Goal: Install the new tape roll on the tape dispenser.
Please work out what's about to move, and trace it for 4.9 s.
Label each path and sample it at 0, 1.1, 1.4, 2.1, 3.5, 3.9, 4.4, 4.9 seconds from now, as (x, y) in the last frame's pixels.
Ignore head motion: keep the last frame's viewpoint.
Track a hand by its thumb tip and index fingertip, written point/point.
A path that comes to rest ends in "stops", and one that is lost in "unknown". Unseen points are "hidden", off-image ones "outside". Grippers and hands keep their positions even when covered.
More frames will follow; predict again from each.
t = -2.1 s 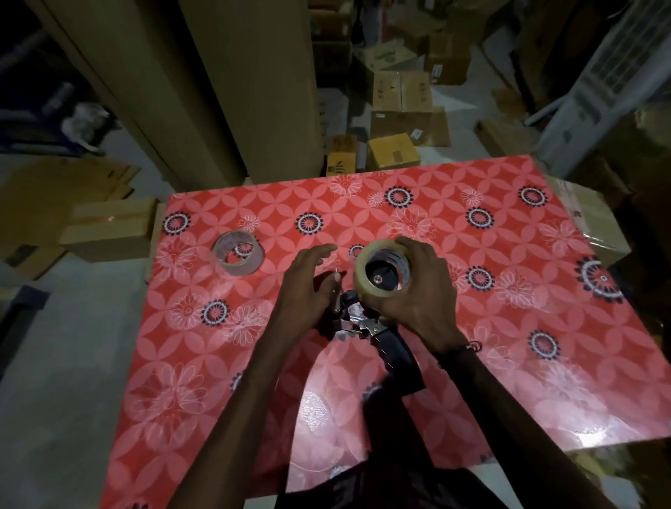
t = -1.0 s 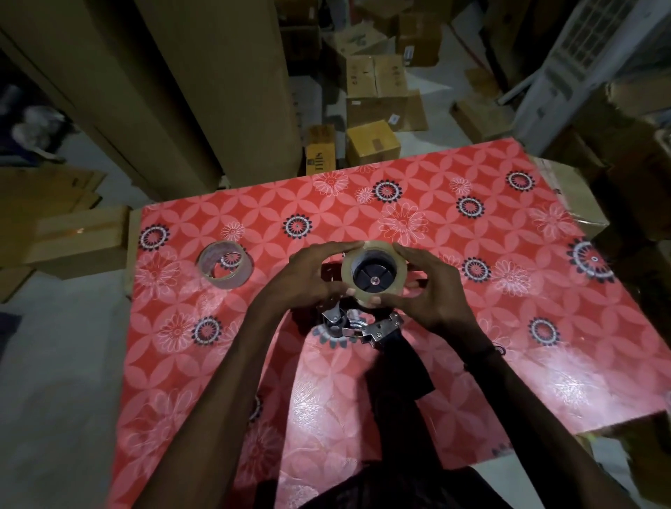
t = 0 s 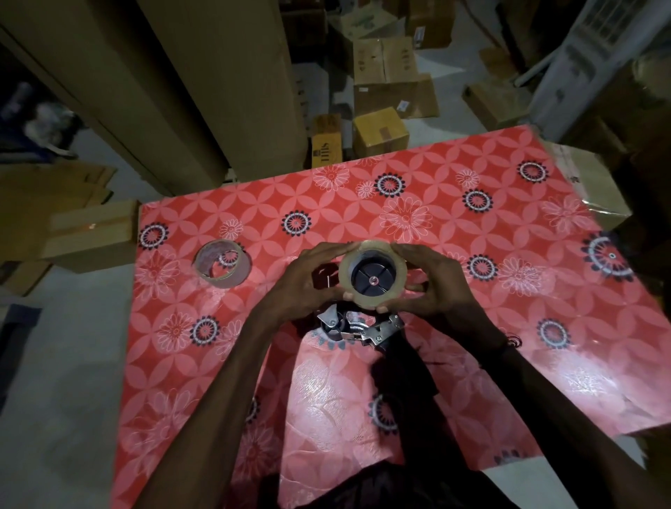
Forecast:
black-handled tape dispenser: (373, 329) (373, 329) (373, 329) (373, 329) (359, 328) (357, 331) stops
left hand: (352, 297)/(355, 245) (355, 300)/(357, 247) (357, 300)/(355, 250) (361, 305)/(358, 247) (329, 289)/(322, 268) (320, 299)/(317, 281) (349, 345)/(334, 323) (336, 346)/(326, 330)
right hand: (380, 307)/(388, 243) (383, 311)/(395, 250) (385, 309)/(394, 250) (375, 298)/(388, 257) (369, 308)/(382, 257) (369, 308)/(383, 248) (363, 353)/(367, 318) (365, 351)/(365, 323)

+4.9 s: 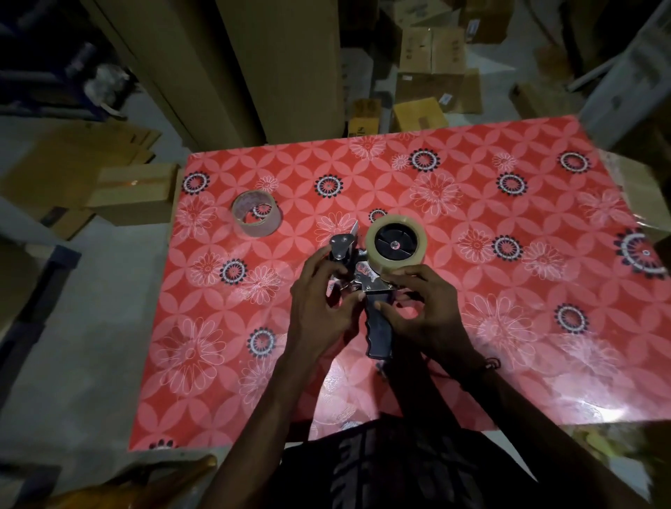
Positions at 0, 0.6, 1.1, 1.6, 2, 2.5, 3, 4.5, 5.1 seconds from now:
clear packing tape roll: (396, 245) (396, 242) (396, 244) (393, 242) (394, 243) (394, 246) (393, 248) (379, 250) (365, 241)
left hand: (355, 295)/(347, 277) (355, 275)/(341, 240) (354, 259)/(353, 240) (360, 258)/(361, 254) (356, 261)/(354, 253) (347, 268)/(345, 263) (342, 280)/(344, 276) (343, 298)/(341, 297) (330, 304)/(328, 302)
right hand: (381, 303)/(385, 278) (380, 261)/(400, 218) (402, 265)/(396, 214) (383, 274)/(393, 217) (387, 276)/(392, 217) (402, 274)/(383, 220) (403, 270)/(377, 218) (373, 309)/(391, 279) (376, 306)/(380, 278)

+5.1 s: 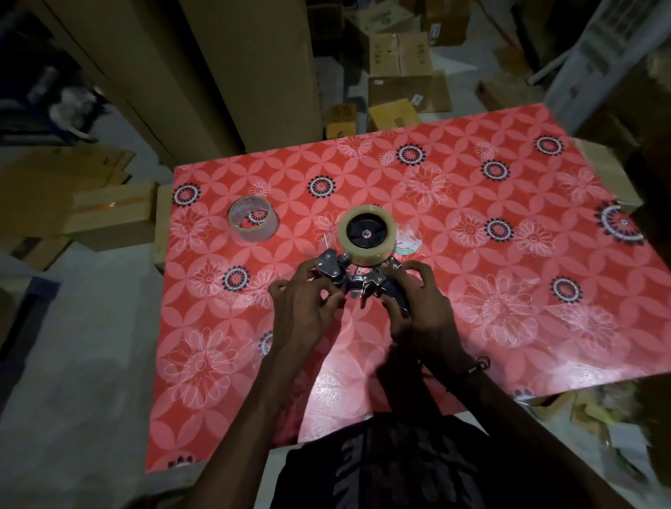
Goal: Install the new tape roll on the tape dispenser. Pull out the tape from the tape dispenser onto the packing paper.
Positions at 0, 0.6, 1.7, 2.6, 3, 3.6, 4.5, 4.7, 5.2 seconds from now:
clear packing tape roll: (367, 234) (354, 231) (354, 232) (356, 231) (358, 229) (366, 227) (448, 171) (456, 169) (448, 197)
black-handled tape dispenser: (368, 277) (372, 268) (373, 268) (376, 266) (379, 266) (387, 263) (448, 224) (456, 224) (456, 243)
left hand: (339, 299)/(336, 297) (332, 303)/(327, 302) (332, 299)/(330, 295) (322, 286)/(325, 281) (364, 286)/(337, 259) (373, 277)/(352, 257) (427, 237)/(404, 208) (415, 249)/(387, 213) (379, 273)/(357, 255)
right hand: (384, 296)/(385, 268) (397, 278)/(391, 252) (387, 280)/(398, 242) (424, 259)/(415, 256) (399, 257)/(402, 247) (394, 248)/(409, 230) (447, 225)/(467, 231) (455, 225)/(482, 216) (453, 252)/(478, 237)

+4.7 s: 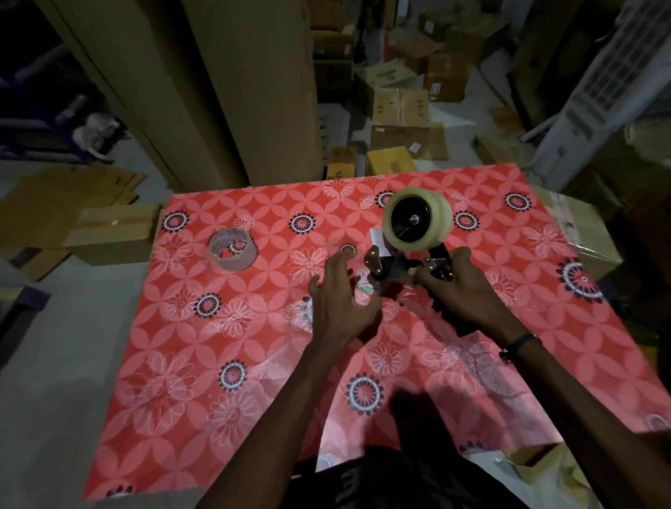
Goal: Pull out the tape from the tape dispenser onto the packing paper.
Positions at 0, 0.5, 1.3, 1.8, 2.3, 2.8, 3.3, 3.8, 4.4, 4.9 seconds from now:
clear packing tape roll: (416, 219) (406, 244) (398, 256) (403, 260) (412, 269) (444, 308) (466, 336) (491, 366) (547, 481) (585, 502)
black-handled tape dispenser: (415, 270) (412, 288) (409, 296) (415, 301) (422, 313) (452, 358) (473, 389) (495, 423) outside outside
left hand: (377, 290)/(353, 254) (344, 311)/(326, 291) (358, 324)/(347, 298) (358, 322)/(347, 299) (360, 323)/(348, 299) (361, 325)/(349, 302) (359, 326)/(346, 300) (407, 385)/(390, 349) stops
right hand: (414, 270)/(440, 264) (405, 296)/(435, 284) (404, 312)/(428, 287) (406, 314)/(431, 292) (412, 325)/(440, 304) (441, 369)/(471, 348) unknown

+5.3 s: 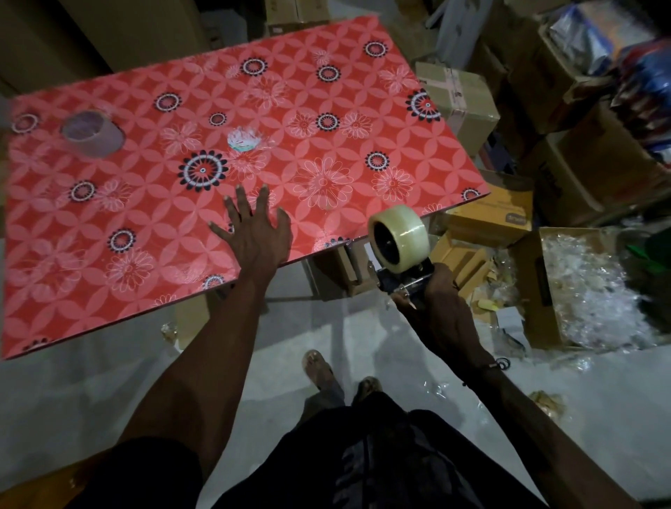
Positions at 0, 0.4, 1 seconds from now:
clear packing tape roll: (398, 239) (402, 216) (333, 159)
black-handled tape dispenser: (405, 281) (414, 265) (372, 174)
right hand: (397, 297)/(422, 281) (397, 290)/(426, 251) (380, 208)/(384, 164)

